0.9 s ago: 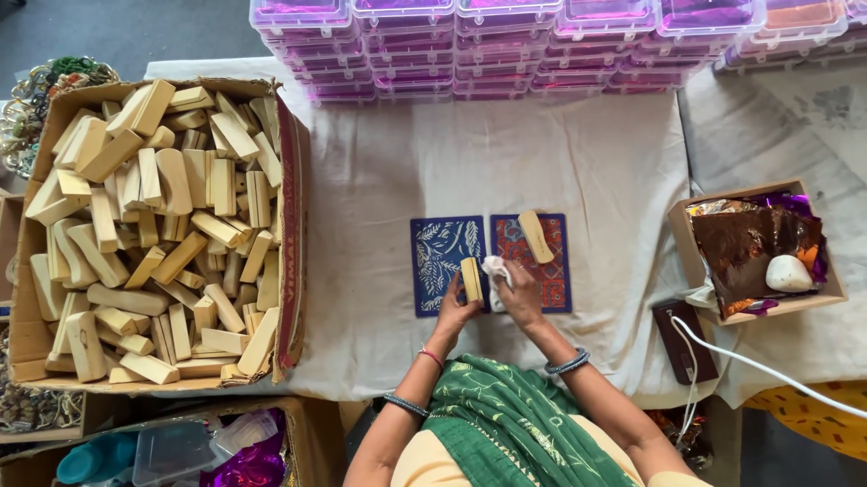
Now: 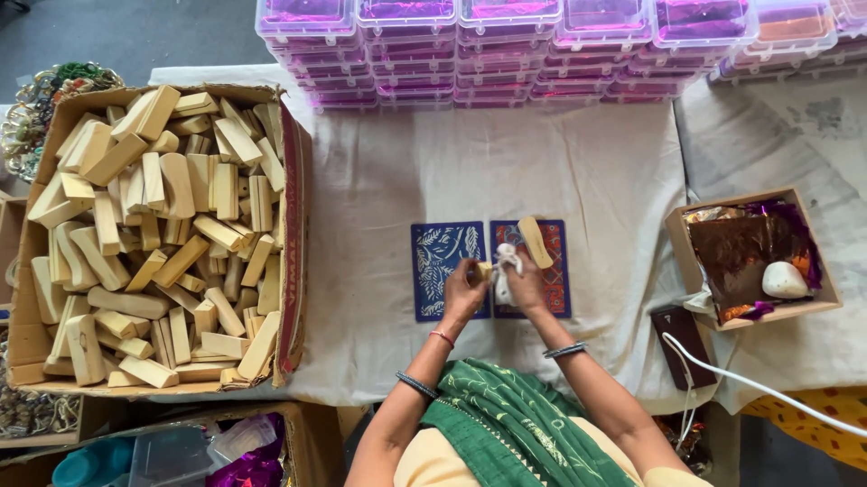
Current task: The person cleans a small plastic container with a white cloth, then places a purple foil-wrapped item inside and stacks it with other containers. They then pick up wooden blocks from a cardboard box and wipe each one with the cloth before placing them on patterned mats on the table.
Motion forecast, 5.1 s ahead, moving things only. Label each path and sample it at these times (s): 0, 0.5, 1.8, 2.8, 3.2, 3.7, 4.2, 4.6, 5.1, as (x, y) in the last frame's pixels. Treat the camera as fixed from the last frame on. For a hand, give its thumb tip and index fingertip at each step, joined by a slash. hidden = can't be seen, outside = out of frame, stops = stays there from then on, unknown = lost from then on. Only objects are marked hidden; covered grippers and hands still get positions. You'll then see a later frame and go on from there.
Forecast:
pale wooden block: (482, 269) (480, 281) (491, 273) (488, 274) (470, 278) (462, 278) stops
white cloth: (505, 268) (491, 270) (510, 263) (508, 293) (482, 265) (490, 264) (464, 271) (478, 268) (492, 270)
left hand: (490, 281)/(479, 263) (488, 283)/(488, 267) (498, 280)/(494, 267) (496, 279)/(489, 269) (477, 282)/(475, 274) (452, 277)/(463, 279) (439, 277)/(459, 283) stops
right hand: (501, 263)/(504, 257) (488, 275)/(490, 255) (502, 247)/(507, 251) (504, 303)/(506, 288) (479, 286)/(476, 260) (484, 281)/(480, 261) (464, 297)/(451, 273) (479, 291)/(466, 270) (494, 298)/(476, 277)

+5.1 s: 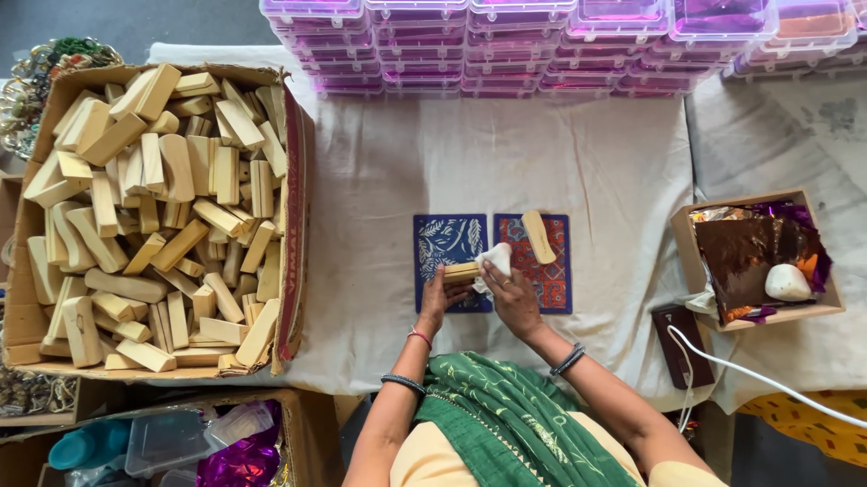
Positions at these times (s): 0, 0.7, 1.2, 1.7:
white cloth: (494, 262) (486, 262) (461, 262) (502, 262)
right hand: (496, 291)/(478, 269) (487, 287)/(469, 268) (462, 290)/(446, 271) (500, 284)/(489, 264)

